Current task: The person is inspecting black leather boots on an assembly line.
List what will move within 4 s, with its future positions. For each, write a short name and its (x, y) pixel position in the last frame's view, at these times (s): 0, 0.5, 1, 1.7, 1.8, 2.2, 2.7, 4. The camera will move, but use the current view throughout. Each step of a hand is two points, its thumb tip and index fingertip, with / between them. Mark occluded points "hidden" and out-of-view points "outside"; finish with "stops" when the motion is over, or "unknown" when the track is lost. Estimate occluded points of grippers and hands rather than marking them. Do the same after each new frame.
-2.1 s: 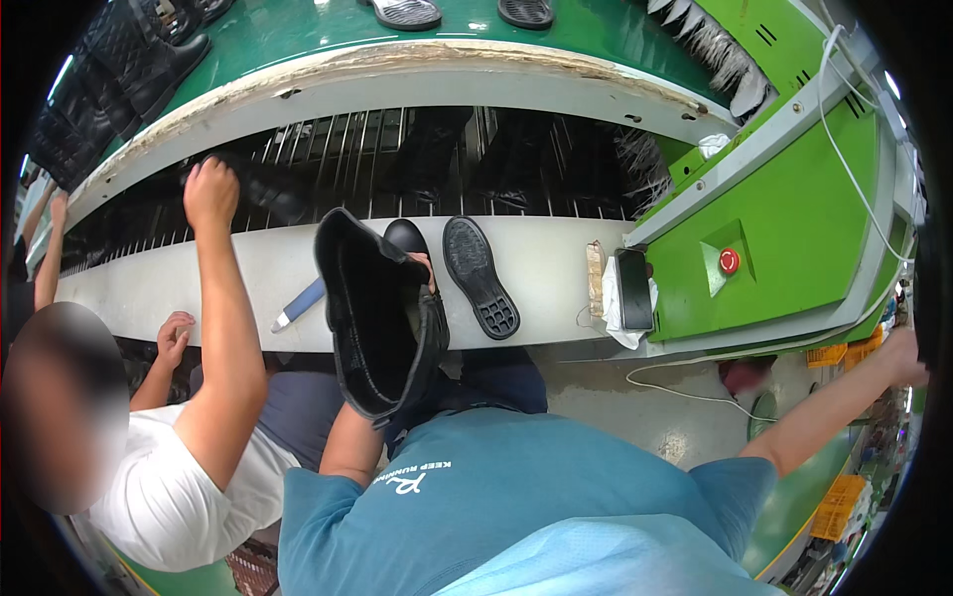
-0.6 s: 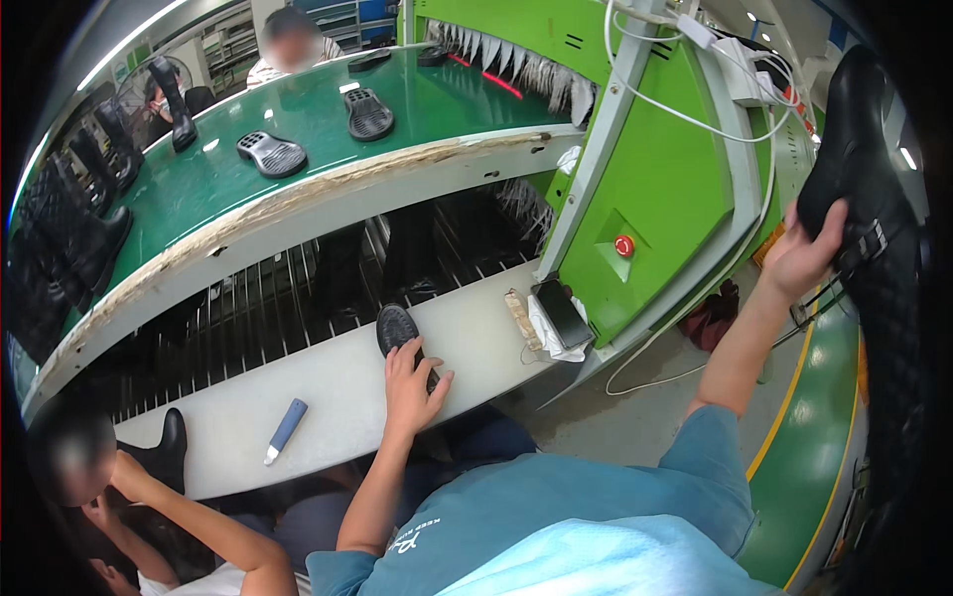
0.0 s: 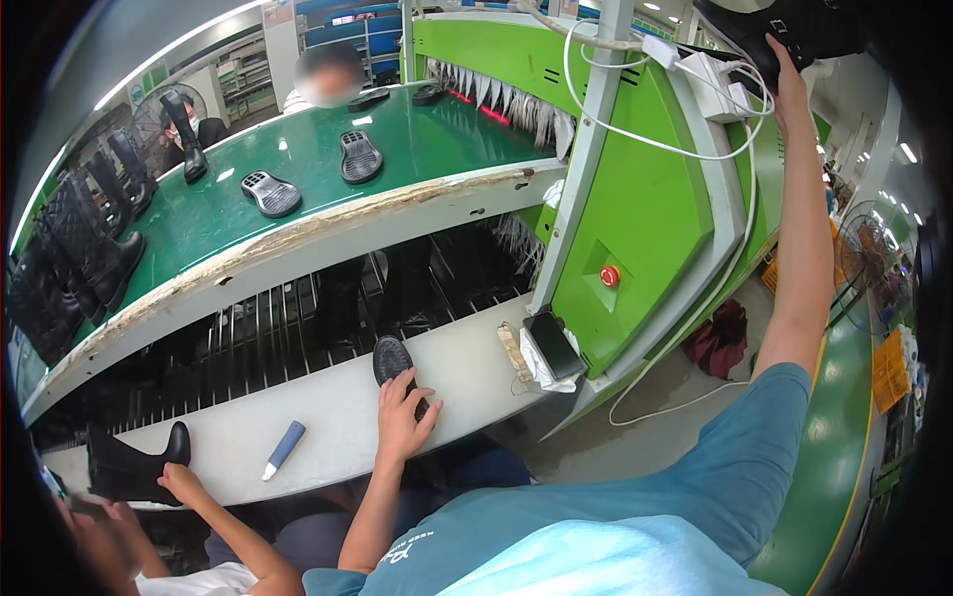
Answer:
black leather boot: (804, 27) (844, 65) hidden hidden hidden hidden hidden hidden
black leather boot: (338, 302) (338, 302) (338, 302) (338, 302) (338, 302) (338, 302) (336, 287) (458, 350)
left hand: (439, 405)/(428, 395) (435, 409)/(427, 399) (431, 412)/(422, 399) (440, 400)/(434, 390) (439, 404)/(433, 393) (431, 416)/(422, 406) (432, 412)/(421, 403) (428, 303)/(429, 295)
right hand: (773, 41)/(763, 36) (806, 54)/(805, 65) (658, 47)/(658, 40) (802, 150)/(796, 143) (816, 180)/(813, 168) (361, 331)/(355, 302) (350, 295)/(356, 288) (508, 277)/(460, 291)

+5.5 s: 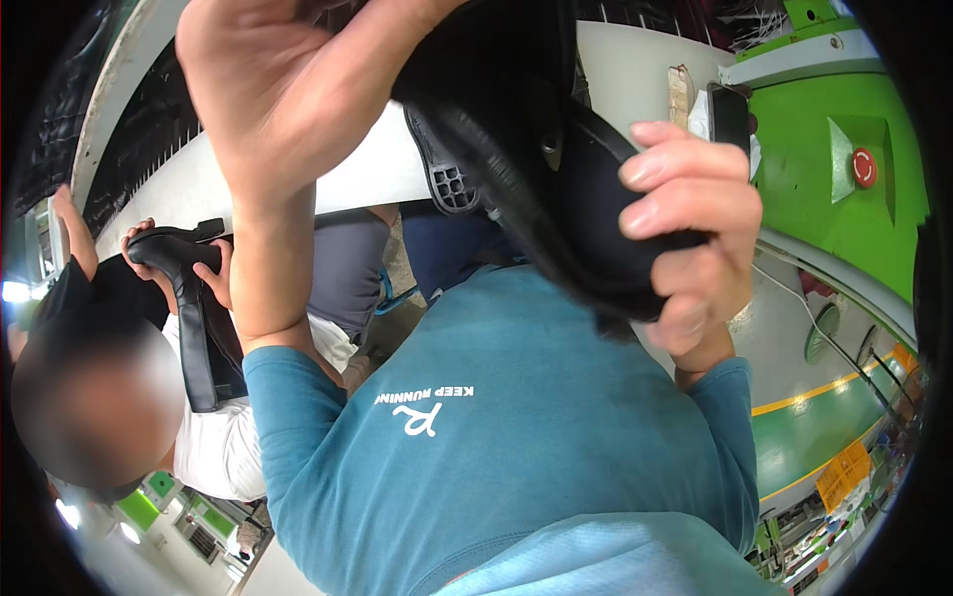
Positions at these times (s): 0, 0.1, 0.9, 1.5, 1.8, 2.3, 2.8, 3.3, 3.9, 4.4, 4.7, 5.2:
black rubber sole: (445, 167) (445, 167) (445, 167) (445, 167) (445, 167) (458, 130) (431, 133) (406, 67) (447, 47) (432, 61) (434, 72) (430, 84)
black leather boot: (536, 156) (529, 170) (585, 146) (609, 216) (614, 213) (664, 193) (581, 249) (538, 279) (554, 277) (535, 284) (530, 288) (521, 292)
left hand: outside outside (642, 394)/(651, 340) (611, 68)/(578, 8) (615, 64)/(577, 13) (446, 73)/(401, 55) (425, 42)/outside (477, 99)/(433, 23) unknown
right hand: (684, 332)/(674, 270) (655, 380)/(651, 285) (596, 112)/(574, 62) (627, 136)/(581, 83) (637, 128)/(574, 89) (678, 95)/(568, 98) (617, 153)/(521, 130) (575, 192)/(501, 142) (581, 189)/(499, 145) (573, 194)/(499, 147) (574, 205)/(504, 154) (547, 232)/(500, 152)

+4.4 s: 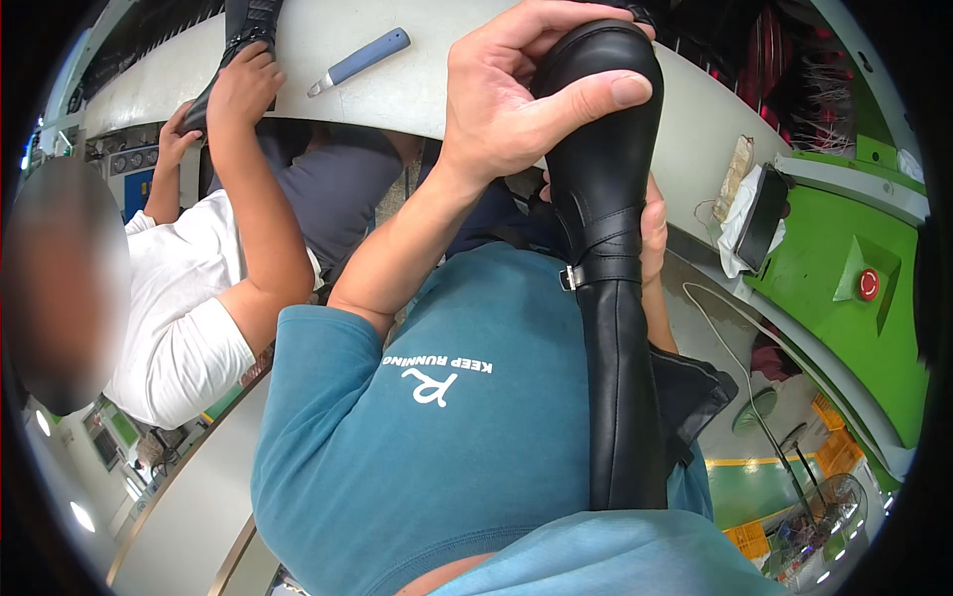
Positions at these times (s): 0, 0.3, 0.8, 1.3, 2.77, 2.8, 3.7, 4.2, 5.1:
black rubber sole: (599, 27) (595, 35) (590, 42) (573, 77) (561, 247) (559, 246) (549, 176) (582, 182) (624, 177)
black leather boot: (614, 276) (610, 277) (603, 277) (605, 278) (658, 133) (653, 130) (608, 100) (622, 114) (626, 91)
left hand: (634, 94)/(620, 15) (636, 107)/(619, 27) (621, 127)/(615, 38) (597, 153)/(582, 55) (506, 236)/(520, 152) (507, 233)/(519, 153) (569, 201)/(561, 149) (588, 199)/(578, 152) (592, 189)/(576, 149)
right hand: (669, 206)/(585, 133) (669, 216)/(586, 141) (642, 231)/(590, 138) (633, 219)/(625, 149) (698, 181)/(687, 176) (699, 175)/(686, 173) (587, 190)/(600, 167) (620, 188)/(633, 171) (658, 125)/(674, 101)

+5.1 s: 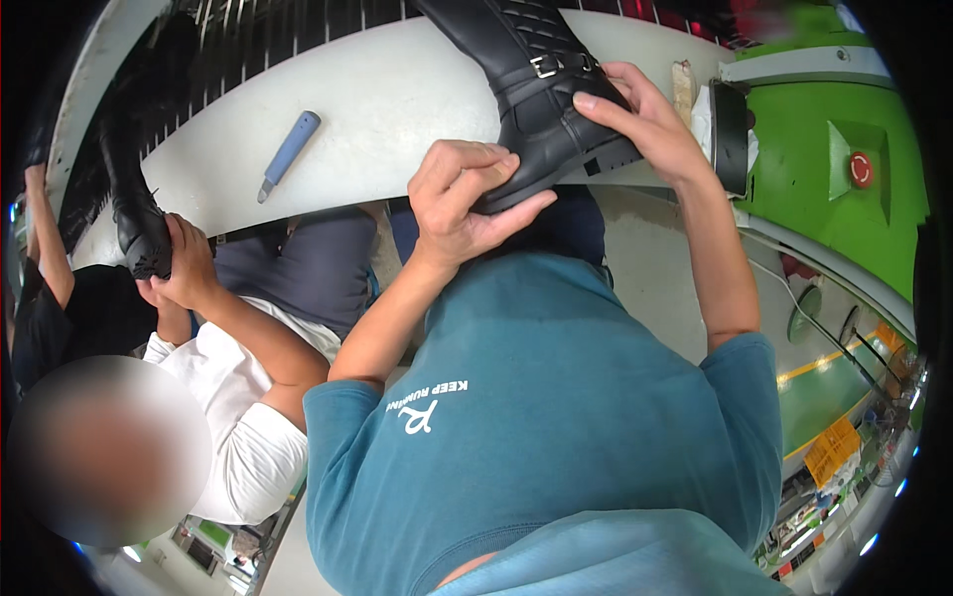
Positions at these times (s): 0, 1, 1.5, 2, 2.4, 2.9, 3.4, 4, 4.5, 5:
black rubber sole: (566, 173) (625, 61) (618, 65) (632, 90) (650, 129) (650, 149) (536, 193) (541, 195) (542, 187) (506, 195)
black leather boot: (539, 82) (498, 65) (487, 66) (508, 107) (531, 147) (542, 158) (480, 125) (492, 142) (489, 123) (500, 120)
left hand: (543, 194)/(511, 166) (554, 99)/(490, 18) (546, 97)/(483, 15) (542, 152)/(499, 57) (560, 197)/(521, 100) (559, 212)/(539, 107) (443, 179)/(469, 150) (523, 210)/(484, 153) (517, 198)/(483, 142) (515, 208)/(435, 150)
right hand: (585, 100)/(595, 65) (672, 10)/outside (650, 6)/outside (667, 53)/outside (684, 100)/(596, 31) (681, 140)/(599, 58) (574, 188)/(576, 131) (570, 183)/(555, 126) (577, 178)/(540, 89) (578, 193)/(549, 85)

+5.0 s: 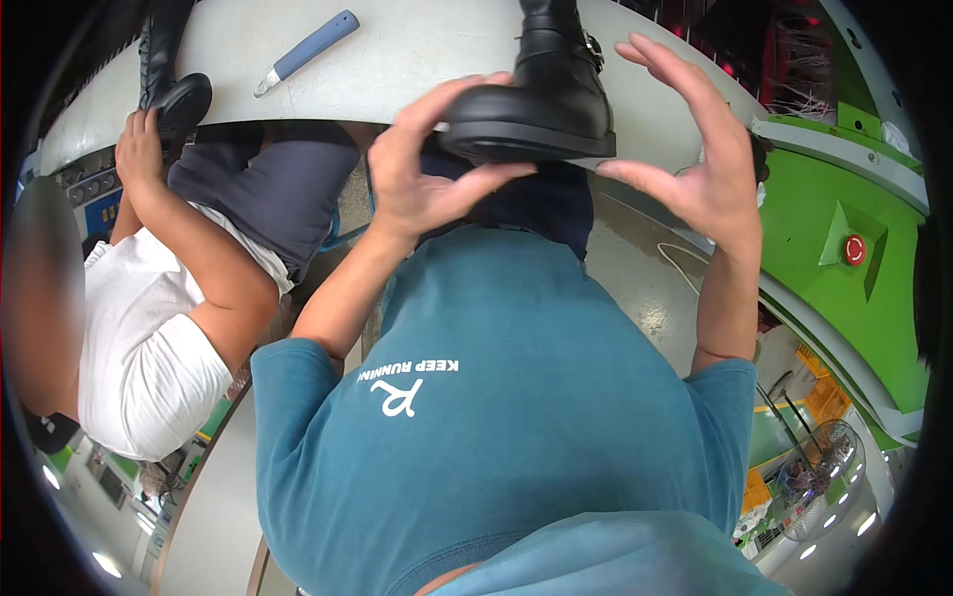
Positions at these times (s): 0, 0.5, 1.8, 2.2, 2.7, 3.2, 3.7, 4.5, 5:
black rubber sole: (529, 145) (488, 120) (509, 145) (436, 64) (465, 91) hidden hidden hidden hidden
black leather boot: (551, 67) (526, 54) (530, 25) outside (307, 38) hidden hidden hidden hidden
black leather boot: outside outside outside outside outside outside outside outside (698, 12)
left hand: (528, 163)/(473, 70) (482, 134)/(466, 69) (489, 134)/(463, 86) (492, 149)/(418, 52) (375, 86)/(345, 60) unknown
right hand: (604, 168)/(626, 50) (520, 129)/(525, 98) (567, 41)/(582, 22) (515, 105)/(577, 11) (599, 80)/(626, 46) (575, 89)/(594, 61) (587, 21)/outside outside (741, 1)/(767, 50)

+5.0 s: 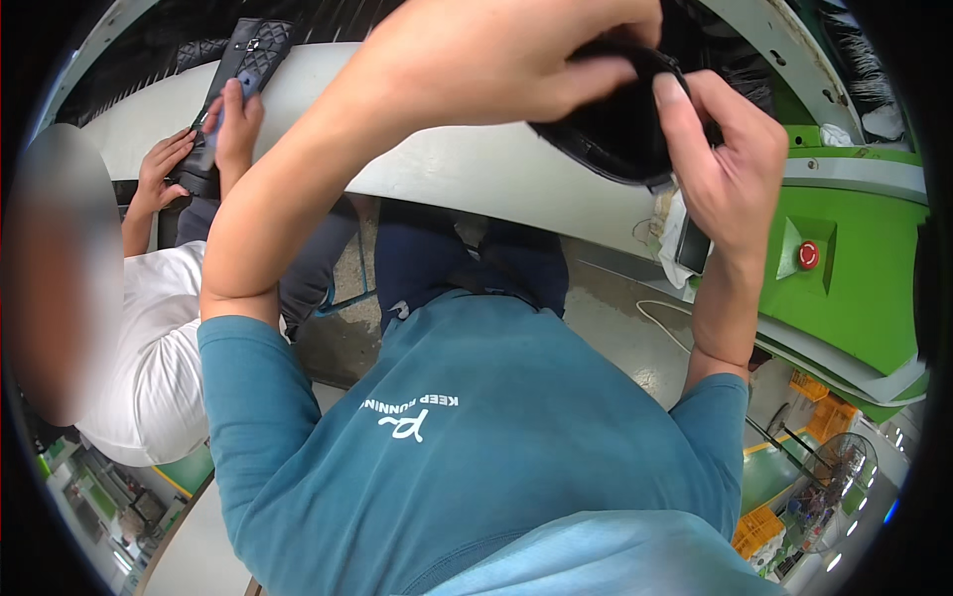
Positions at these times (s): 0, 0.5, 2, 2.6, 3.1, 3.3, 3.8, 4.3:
black leather boot: (614, 119) (613, 243) (581, 230) (637, 279) (607, 250) (611, 248) (633, 250) (648, 265)
black rubber sole: hidden hidden hidden hidden outside outside (720, 40) (671, 44)
left hand: (638, 86)/(646, 39) (669, 143)/(697, 132) (585, 56)/(587, 61) (745, 291)/(695, 257) unknown
right hand: (658, 88)/(681, 118) (694, 215)/(661, 230) (610, 287)/(626, 286) (617, 171)/(613, 142) (655, 161)/(617, 131) (660, 162)/(619, 134) (652, 145)/(600, 136) (648, 155)/(609, 136)

